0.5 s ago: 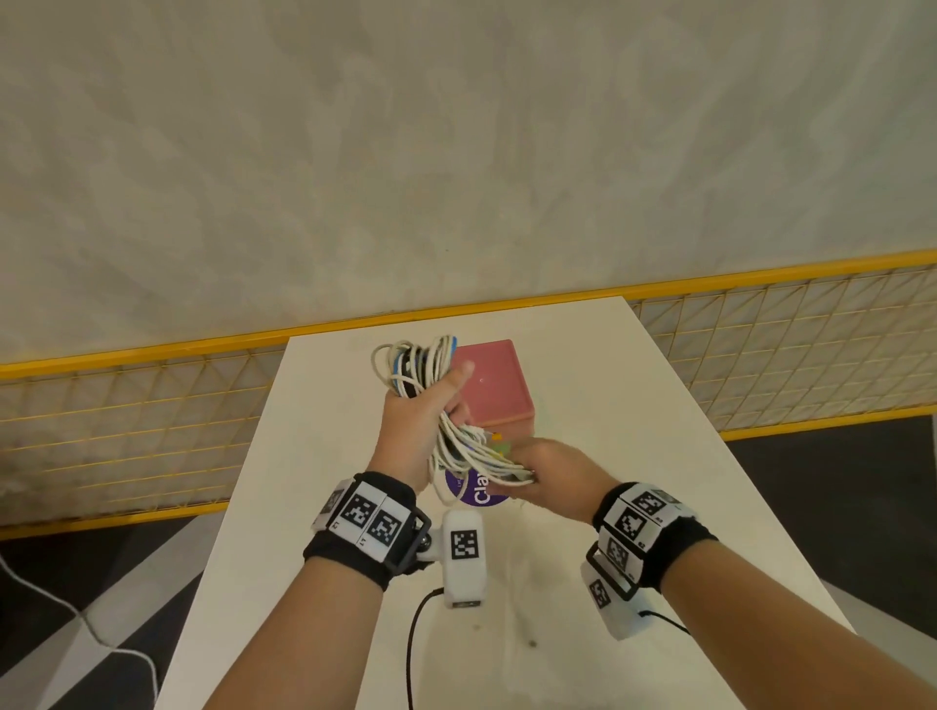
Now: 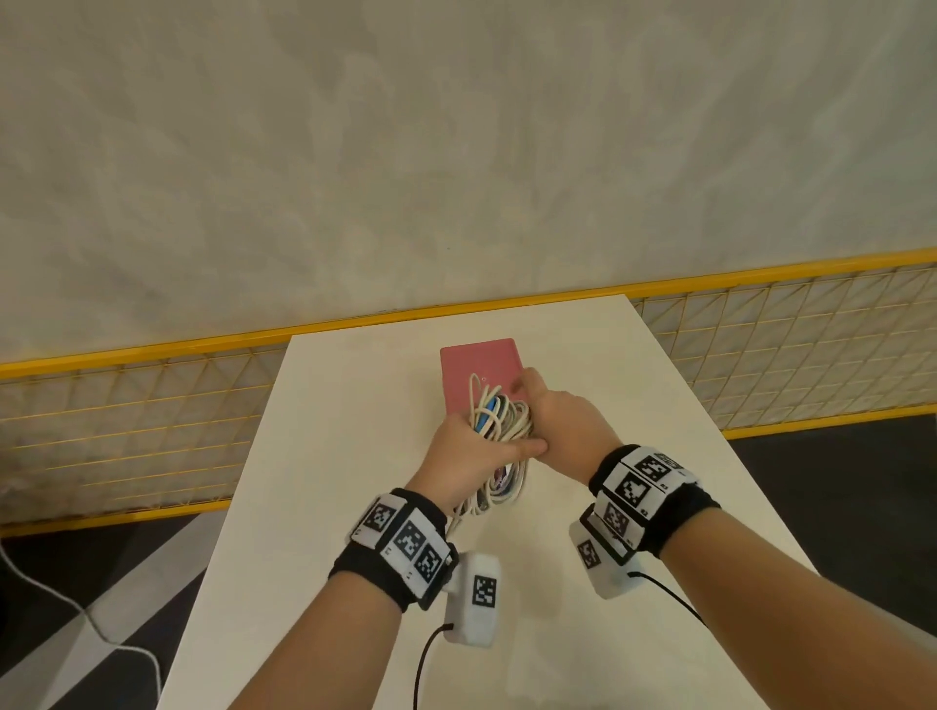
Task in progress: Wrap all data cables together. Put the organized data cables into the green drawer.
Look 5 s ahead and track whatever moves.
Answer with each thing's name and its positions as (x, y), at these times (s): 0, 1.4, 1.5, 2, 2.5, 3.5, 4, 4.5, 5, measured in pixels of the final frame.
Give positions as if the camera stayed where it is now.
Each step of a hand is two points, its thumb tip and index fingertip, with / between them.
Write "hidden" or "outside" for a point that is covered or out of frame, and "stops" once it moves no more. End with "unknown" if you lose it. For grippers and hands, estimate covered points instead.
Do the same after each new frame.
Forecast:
bundle of white, blue and black data cables: (496, 439) (432, 407) (438, 410) (451, 434) (452, 429) (476, 423) (469, 433) (488, 474) (487, 468)
green plastic drawer: (499, 447) (499, 447) (499, 447) (499, 447) (505, 449) (512, 450) (507, 484) (500, 478) (500, 478)
left hand: (545, 445)/(522, 422) (460, 384)/(456, 386) (466, 391)/(464, 394) (476, 411)/(471, 416) (480, 417)/(469, 410) (472, 451)/(468, 410) (466, 460)/(469, 414) (498, 490)/(494, 465) (500, 474)/(492, 462)
right hand: (523, 429)/(516, 393) (518, 455)/(497, 446) (523, 451)/(507, 446) (517, 430)/(502, 410) (498, 447)/(478, 426) (495, 451)/(514, 444) (533, 494)/(552, 483) (539, 497)/(542, 438) (516, 497)/(510, 450)

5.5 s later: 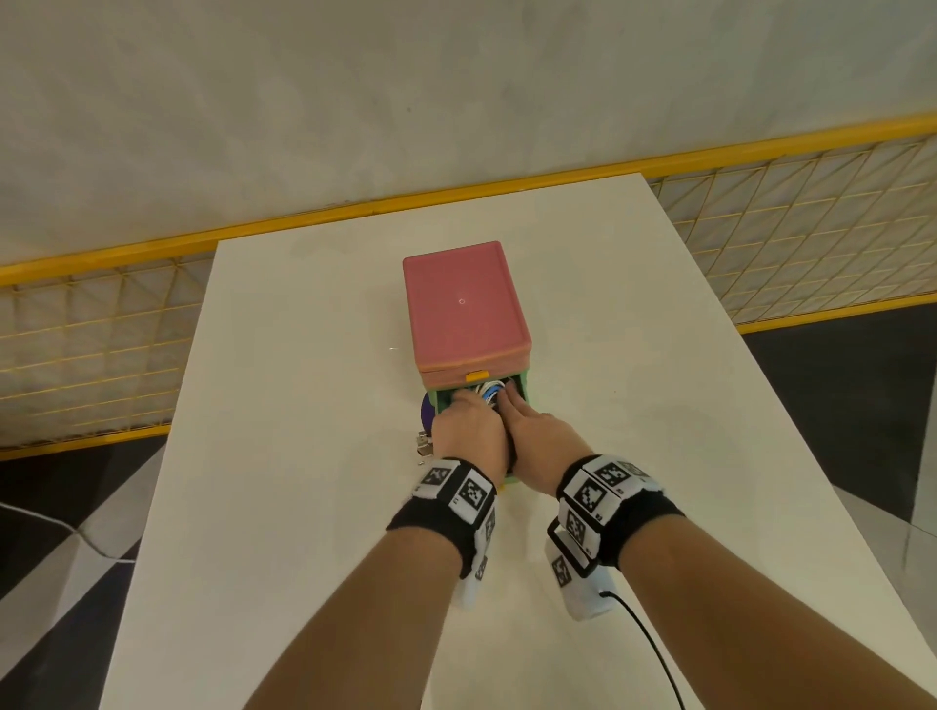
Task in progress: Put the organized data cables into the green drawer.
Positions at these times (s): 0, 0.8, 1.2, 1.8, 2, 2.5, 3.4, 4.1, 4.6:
bundle of white, blue and black data cables: (480, 404) (480, 402) (482, 403) (484, 419) (484, 420) (482, 420) (474, 416) (460, 398) (469, 394)
left hand: (488, 430)/(451, 404) (502, 433)/(450, 397) (482, 425)/(461, 404) (496, 460)/(479, 415) (493, 459)/(485, 414) (474, 471)/(476, 434) (409, 408)/(429, 333) (412, 418)/(433, 338) (409, 420)/(433, 338)
right hand: (508, 451)/(500, 383) (503, 457)/(495, 379) (525, 455)/(485, 392) (543, 469)/(510, 435) (532, 482)/(510, 443) (535, 486)/(502, 437) (522, 448)/(476, 402) (504, 433)/(467, 406) (490, 422)/(440, 396)

